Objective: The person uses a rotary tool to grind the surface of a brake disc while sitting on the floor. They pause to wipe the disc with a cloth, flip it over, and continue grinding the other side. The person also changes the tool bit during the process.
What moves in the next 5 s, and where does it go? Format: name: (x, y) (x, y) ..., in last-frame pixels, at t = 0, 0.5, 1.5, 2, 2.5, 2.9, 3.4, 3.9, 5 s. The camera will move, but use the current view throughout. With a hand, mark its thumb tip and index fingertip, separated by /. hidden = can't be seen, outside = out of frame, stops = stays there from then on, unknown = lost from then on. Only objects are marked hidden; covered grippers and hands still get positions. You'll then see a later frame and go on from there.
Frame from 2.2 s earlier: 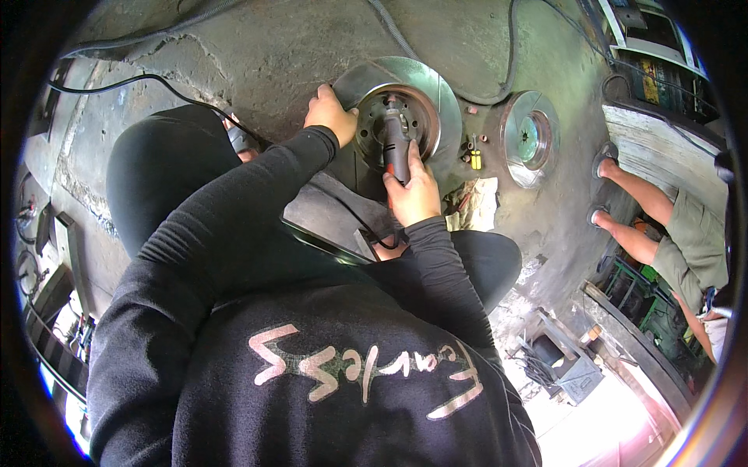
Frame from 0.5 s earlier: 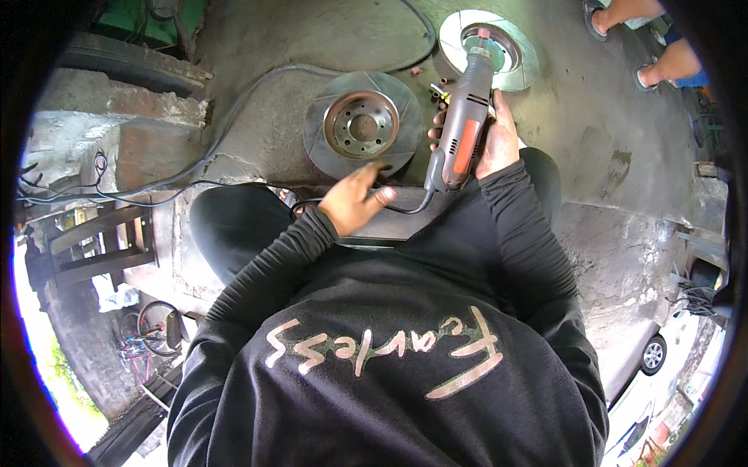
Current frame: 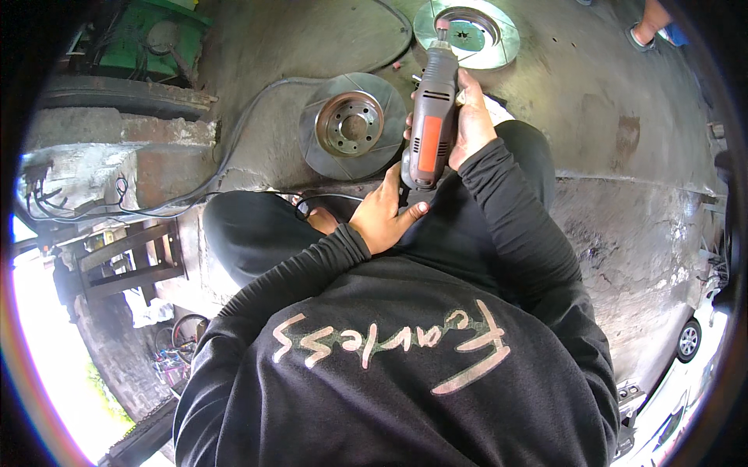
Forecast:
grey and red rotary tool: (431, 119) (417, 120) (381, 161) (370, 161) (357, 176) (334, 188) (329, 183) (319, 183) (308, 191)
dirty white cloth: (497, 112) (497, 112) (497, 112) (497, 112) (497, 112) (497, 112) (489, 137) (498, 102) (370, 124)
left hand: (426, 205)/(398, 159) (421, 198)/(397, 171) (323, 114)/(328, 96) (306, 130)/(311, 118) (285, 192)/(289, 153) (344, 190)/(352, 176) (335, 172)/(341, 175) (325, 173)/(329, 175) (316, 182)/(319, 180)
right hand: (466, 69)/(418, 89) (438, 79)/(408, 105) (394, 129)/(375, 153) (374, 140)/(364, 154) (349, 174)/(360, 172) (342, 175)/(355, 169) (483, 126)/(491, 116) (503, 94)/(504, 88) (392, 145)/(387, 149)

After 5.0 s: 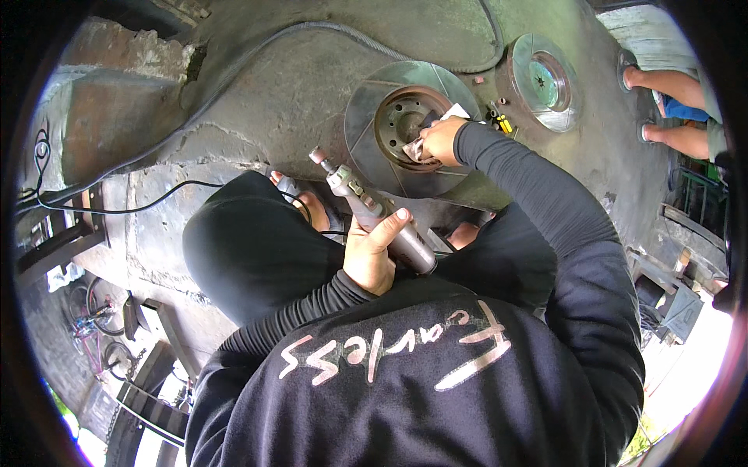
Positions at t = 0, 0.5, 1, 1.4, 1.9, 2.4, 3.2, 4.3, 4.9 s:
grey and red rotary tool: (376, 216) (379, 215) (382, 216) (385, 213) (387, 211) (388, 215) (353, 220) (339, 214) (361, 209)
slotted metal brake disc: (411, 128) (411, 128) (411, 128) (411, 128) (411, 128) (411, 128) (416, 133) (428, 134) (427, 145)
dirty white cloth: (435, 135) (382, 115) (420, 164) (436, 80) (412, 170) (511, 153) (543, 169) stops
left hand: (399, 214)/(389, 203) (399, 214)/(394, 206) (402, 215)/(394, 204) (408, 217)/(399, 206) (410, 215)/(403, 205) (407, 206)/(403, 201) (365, 204)/(360, 197) (354, 202)/(346, 194) (376, 195)/(370, 192)
right hand: (435, 158)/(422, 157) (394, 99)/(394, 96) (408, 153)/(397, 148) (437, 121)/(439, 116) (395, 157)/(387, 140) (499, 142)/(501, 121) (424, 192)/(413, 160) (493, 117)/(478, 111) (471, 142)/(474, 142)

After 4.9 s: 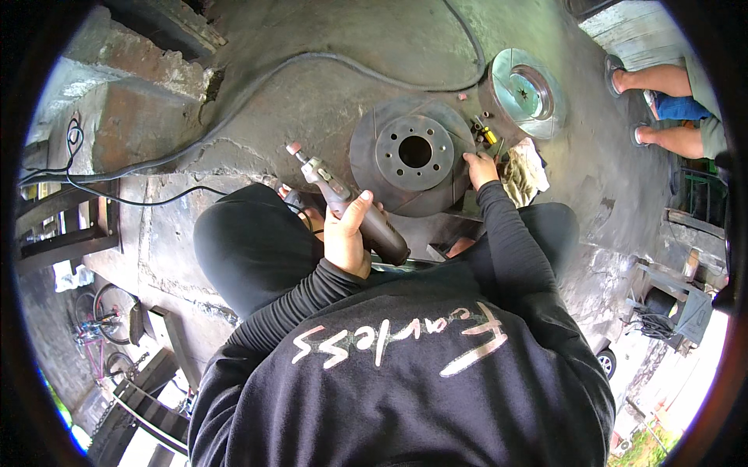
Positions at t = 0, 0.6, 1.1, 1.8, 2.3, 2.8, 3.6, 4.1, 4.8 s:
left hand: (363, 193)/(359, 193) (363, 193)/(362, 194) (364, 195)/(362, 195) (371, 203)/(366, 199) (373, 203)/(367, 199) (371, 204)/(366, 201) (365, 207)/(363, 205) (369, 207)/(361, 202) (370, 202)/(365, 198)
right hand: (461, 156)/(465, 157) (460, 171)/(463, 170) (467, 155)/(467, 152) (382, 174)/(395, 154) (384, 175)/(400, 161) stops

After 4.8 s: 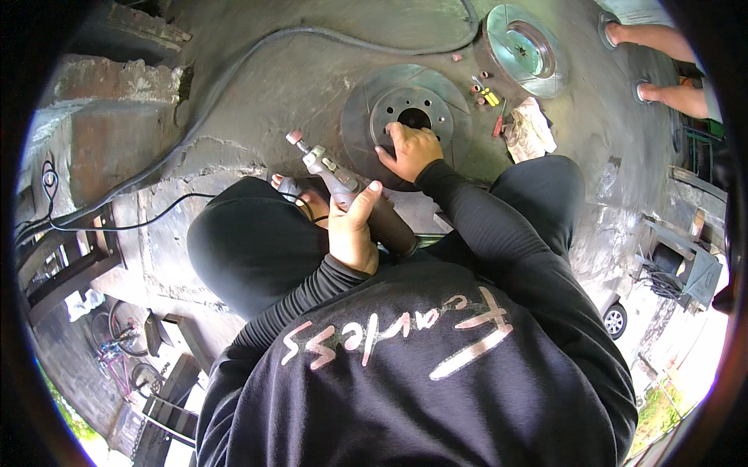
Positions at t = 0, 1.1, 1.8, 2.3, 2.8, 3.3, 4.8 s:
grey and red rotary tool: (355, 196) (359, 195) (359, 191) (332, 209) (337, 202) (348, 199) (354, 193)
slotted metal brake disc: (408, 125) (400, 125) (398, 126) (407, 130) (399, 129) (415, 131) (431, 121)
left hand: (371, 186)/(365, 181) (377, 185)/(371, 185) (379, 187)/(372, 183) (358, 208)/(349, 188) (360, 202)/(354, 188) (371, 198)/(369, 191) (379, 190)/(367, 180)
right hand: (379, 149)/(392, 133) (376, 143)/(379, 98) (381, 147)/(391, 90) (406, 112)/(408, 86) (435, 95)/(416, 88) (448, 89)/(424, 84) (476, 91)/(449, 90)

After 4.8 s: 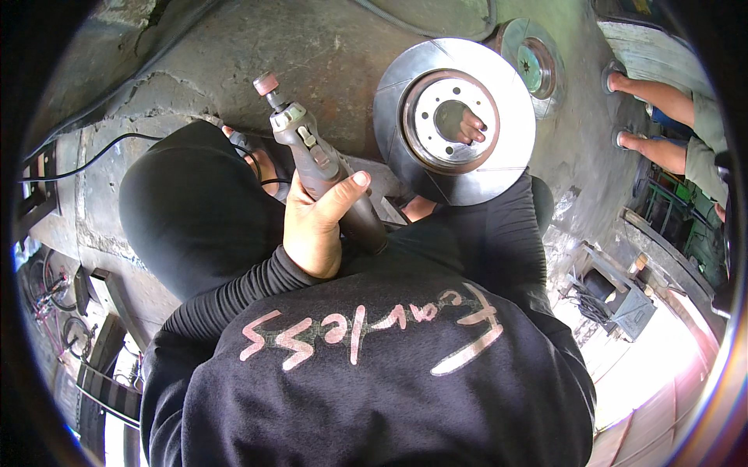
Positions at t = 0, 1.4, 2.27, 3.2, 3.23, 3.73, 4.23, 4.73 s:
grey and red rotary tool: (326, 173) (324, 156) (315, 172) (312, 191) (309, 194) (309, 193) (305, 195) (293, 187)
slotted metal brake disc: (453, 121) (455, 125) (449, 122) (448, 133) (447, 134) (438, 149) (433, 133) (352, 70)
left hand: (358, 177)/(342, 159) (350, 147)/(336, 143) (351, 173)/(332, 161) (343, 192)/(337, 185) (342, 194)/(336, 186) (340, 197)/(331, 179) (333, 200)/(322, 180) (333, 192)/(320, 170)
right hand: (485, 95)/(458, 85) (489, 125)/(467, 121) (537, 105)/(475, 88) (493, 135)/(505, 99) (492, 136)/(503, 98) (473, 175)/(497, 130) (465, 148)/(479, 96) (405, 63)/(407, 20)

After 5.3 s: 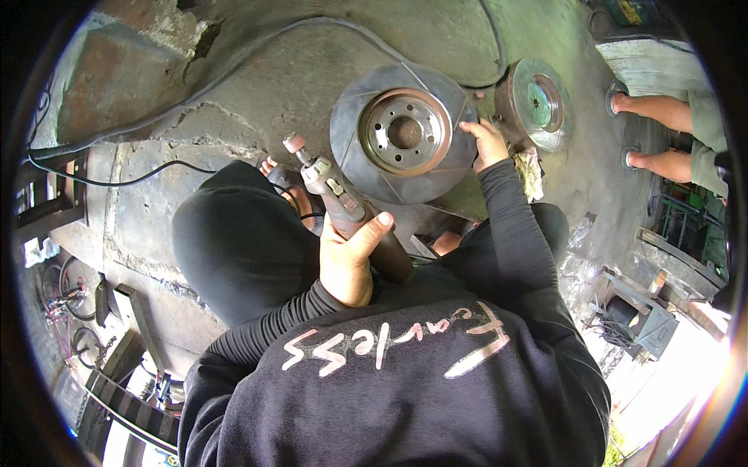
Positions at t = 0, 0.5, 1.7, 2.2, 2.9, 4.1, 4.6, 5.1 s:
grey and red rotary tool: (347, 214) (350, 213) (345, 209) (348, 208) (349, 217) (354, 215) (361, 205) (405, 212)
slotted metal brake disc: (404, 133) (400, 132) (374, 110) (371, 109) (375, 105) (392, 109) (398, 111) (398, 111)
right hand: (463, 123)/(461, 117) (456, 113)/(455, 114) (368, 60)/(381, 39) (364, 51)/(378, 39) (368, 144)/(379, 109) (411, 165)/(393, 141) (436, 205)/(434, 167) (423, 250)/(419, 190)

